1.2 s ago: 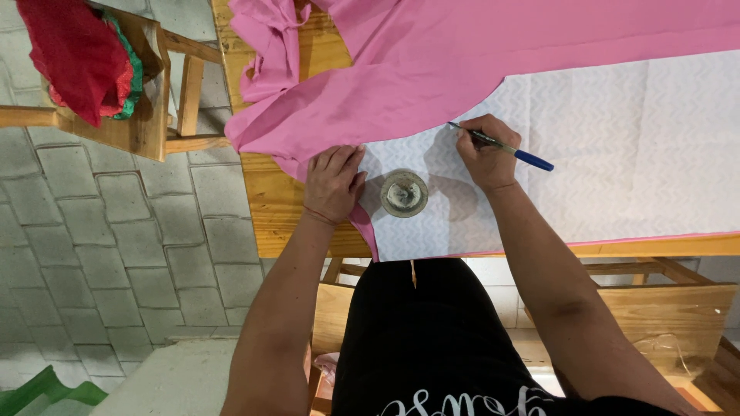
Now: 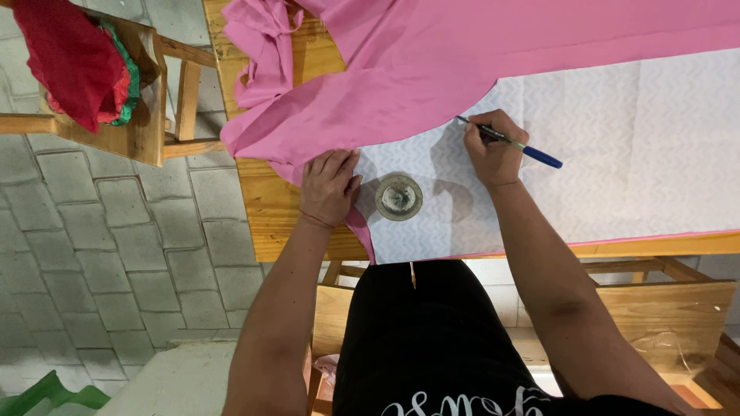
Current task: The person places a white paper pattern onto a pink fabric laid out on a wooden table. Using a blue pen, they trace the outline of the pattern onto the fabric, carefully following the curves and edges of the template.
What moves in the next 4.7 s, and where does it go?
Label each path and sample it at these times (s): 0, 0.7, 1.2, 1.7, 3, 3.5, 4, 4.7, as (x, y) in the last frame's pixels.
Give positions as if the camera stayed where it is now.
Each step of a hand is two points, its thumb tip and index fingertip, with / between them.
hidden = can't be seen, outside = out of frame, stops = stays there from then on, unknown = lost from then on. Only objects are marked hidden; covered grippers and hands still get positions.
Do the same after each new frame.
blue ballpoint pen: (510, 141) (516, 139) (521, 135) (525, 132) (534, 128) (539, 124) (542, 120) (547, 115)
right hand: (471, 124)/(469, 120) (476, 122)/(475, 119) (480, 118)/(480, 116) (485, 114)/(485, 111) (492, 110)/(492, 107) (499, 104)/(498, 102) (507, 98)/(505, 97) (512, 90)/(511, 90)

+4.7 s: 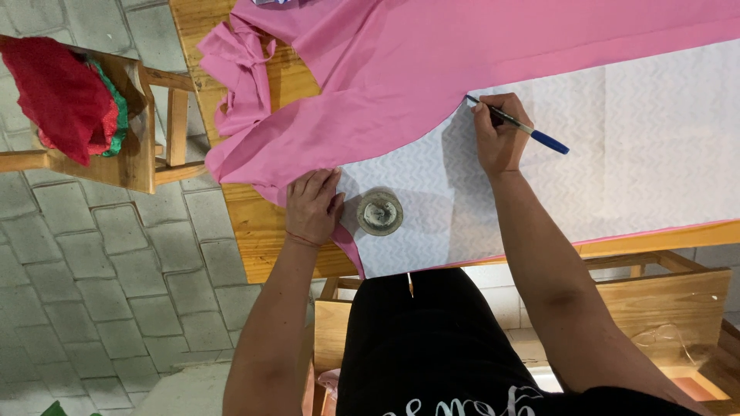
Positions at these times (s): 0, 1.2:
blue ballpoint pen: (518, 124) (486, 152)
right hand: (483, 101)/(482, 102) (475, 149)/(484, 131)

